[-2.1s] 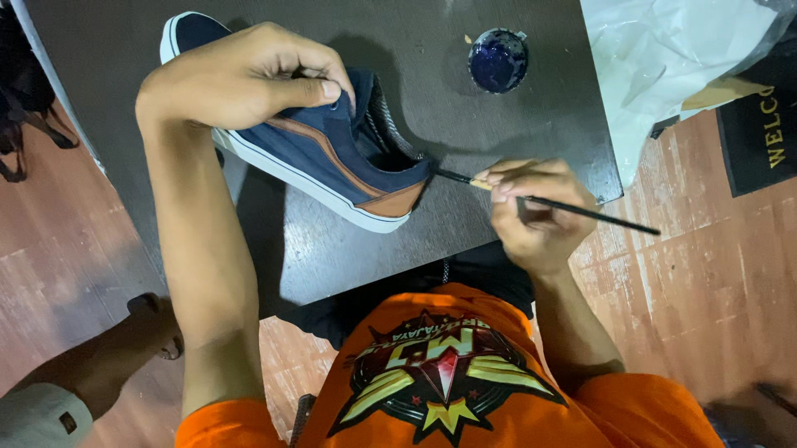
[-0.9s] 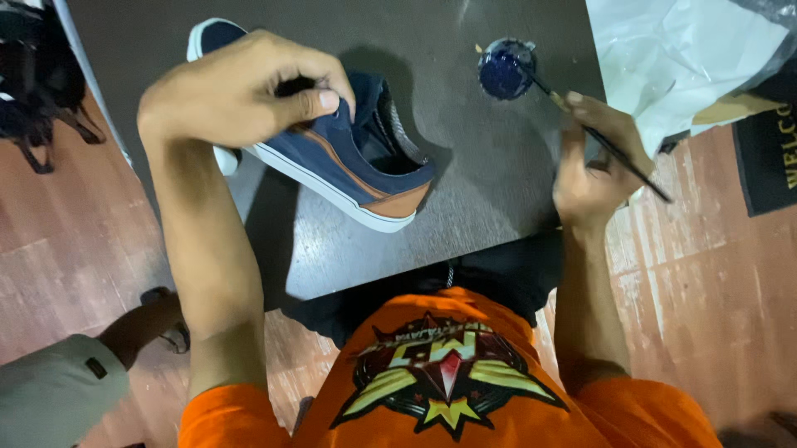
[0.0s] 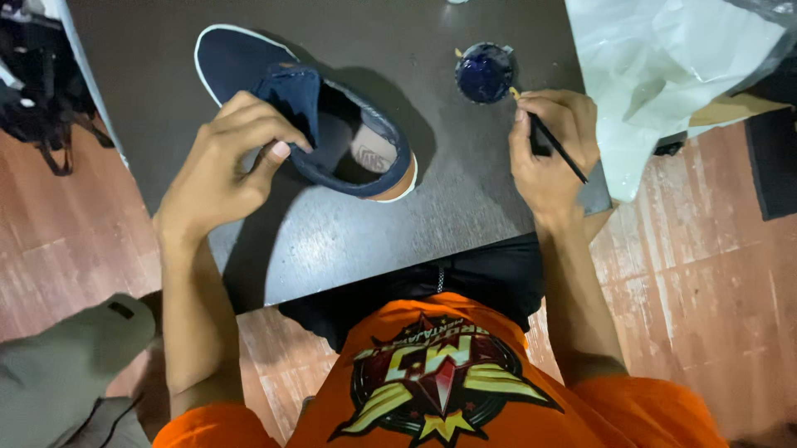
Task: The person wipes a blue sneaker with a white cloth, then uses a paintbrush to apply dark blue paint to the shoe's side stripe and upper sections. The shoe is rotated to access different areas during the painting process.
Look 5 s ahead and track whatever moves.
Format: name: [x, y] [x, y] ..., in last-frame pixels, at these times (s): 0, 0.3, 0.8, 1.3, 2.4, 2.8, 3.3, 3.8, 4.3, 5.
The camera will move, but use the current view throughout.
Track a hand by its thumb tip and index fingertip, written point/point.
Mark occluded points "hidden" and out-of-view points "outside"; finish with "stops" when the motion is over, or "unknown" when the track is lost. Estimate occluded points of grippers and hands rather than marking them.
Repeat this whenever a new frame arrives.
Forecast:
black-handled paintbrush: [543, 128] [530, 130] [559, 137] [555, 193] [541, 182] [544, 178] [532, 182] [533, 177] [537, 176] [524, 183]
left hand: [290, 145]/[305, 153] [294, 161]/[305, 162] [291, 107]/[297, 127] [333, 93]/[324, 122] [343, 90]/[338, 118] stops
right hand: [524, 107]/[520, 106] [514, 112]/[515, 108] [533, 122]/[535, 115] [529, 181]/[546, 170] [493, 173]/[512, 157] [497, 170]/[501, 162] [494, 173]/[499, 162] [492, 172]/[503, 160] [496, 170]/[509, 158] [478, 177]/[487, 168]

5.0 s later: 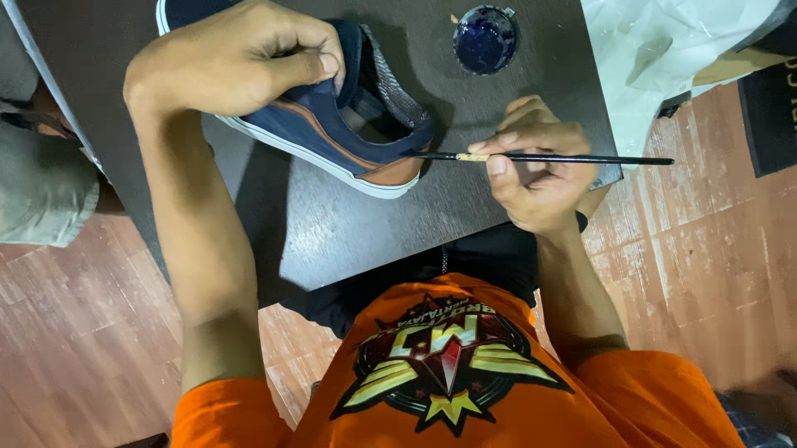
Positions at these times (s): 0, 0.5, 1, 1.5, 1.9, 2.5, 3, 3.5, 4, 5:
black-handled paintbrush: [543, 158] [564, 138] [545, 161] [554, 85] [562, 98] [536, 167] [533, 172] [530, 177] [546, 164] [571, 162]
right hand: [492, 154]/[501, 143] [515, 138]/[522, 125] [497, 149]/[495, 144] [525, 63]/[524, 54] [526, 66]/[519, 63] [495, 161]/[513, 151] [479, 161]/[490, 155] [474, 161]/[483, 159] [489, 149]/[497, 148] [510, 150]/[515, 152]

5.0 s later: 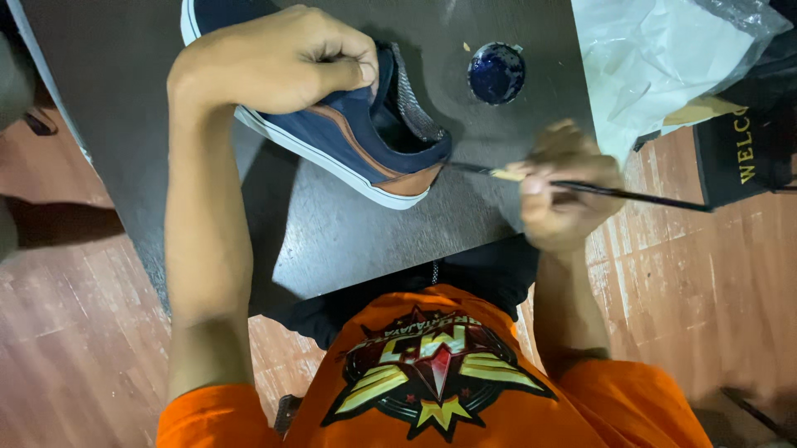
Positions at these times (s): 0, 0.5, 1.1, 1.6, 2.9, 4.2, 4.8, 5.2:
black-handled paintbrush: [578, 187] [546, 210] [548, 208] [553, 127] [525, 207] [510, 224] [499, 225] [519, 222]
left hand: [366, 71]/[347, 104] [367, 70]/[336, 95] [368, 69]/[348, 99] [364, 71]/[347, 105] [375, 61]/[356, 85] stops
right hand: [523, 172]/[526, 174] [502, 184]/[506, 186] [507, 182]/[507, 185] [529, 101]/[525, 95] [479, 188]/[489, 180] [464, 199]/[463, 195] [457, 200]/[458, 196] [474, 197]/[473, 191]

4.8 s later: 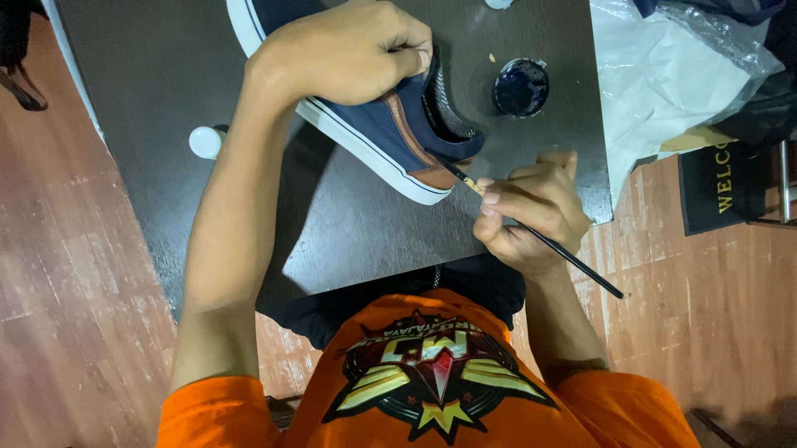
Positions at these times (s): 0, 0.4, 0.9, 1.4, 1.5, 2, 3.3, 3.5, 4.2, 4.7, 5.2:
black-handled paintbrush: [528, 227] [545, 226] [556, 230] [578, 217] [574, 215] [566, 216] [599, 172] [615, 136] [557, 146] [610, 209] [567, 231]
right hand: [488, 200]/[489, 196] [502, 199]/[500, 194] [514, 201]/[514, 196] [526, 187]/[532, 185] [526, 187]/[532, 185] [519, 187]/[519, 187] [580, 143]/[586, 146] [599, 116]/[593, 118] [553, 123]/[543, 118] [587, 180]/[601, 181] [525, 205]/[534, 200]

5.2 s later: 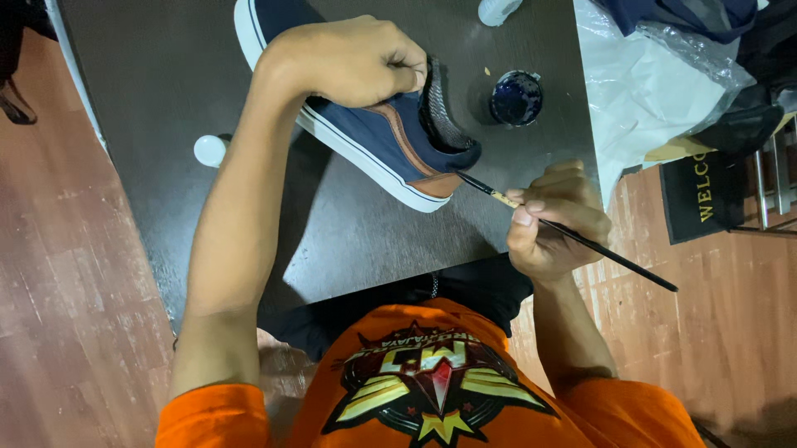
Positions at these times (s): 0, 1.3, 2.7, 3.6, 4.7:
black-handled paintbrush: [565, 231] [552, 231] [560, 228] [542, 223] [557, 223]
right hand: [525, 208]/[534, 203] [513, 207]/[515, 206] [515, 202]/[520, 202] [493, 195]/[497, 194] [508, 198]/[514, 197]

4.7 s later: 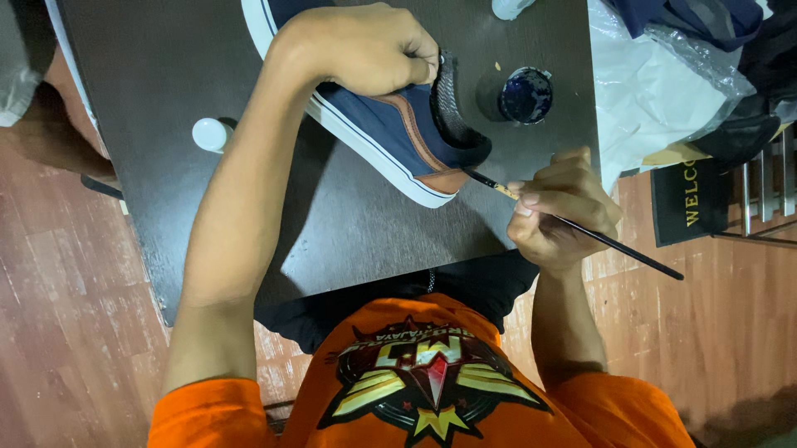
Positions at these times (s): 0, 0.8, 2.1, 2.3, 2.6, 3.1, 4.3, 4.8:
black-handled paintbrush: [572, 223] [607, 197] [556, 188] [555, 187] [549, 184] [551, 190] [545, 184] [553, 180]
right hand: [523, 196]/[529, 195] [541, 170]/[546, 176] [492, 154]/[490, 162] [490, 152]/[486, 161] [486, 149]/[483, 156] [490, 152]/[485, 161] [486, 149]/[480, 152] [492, 151]/[486, 157]

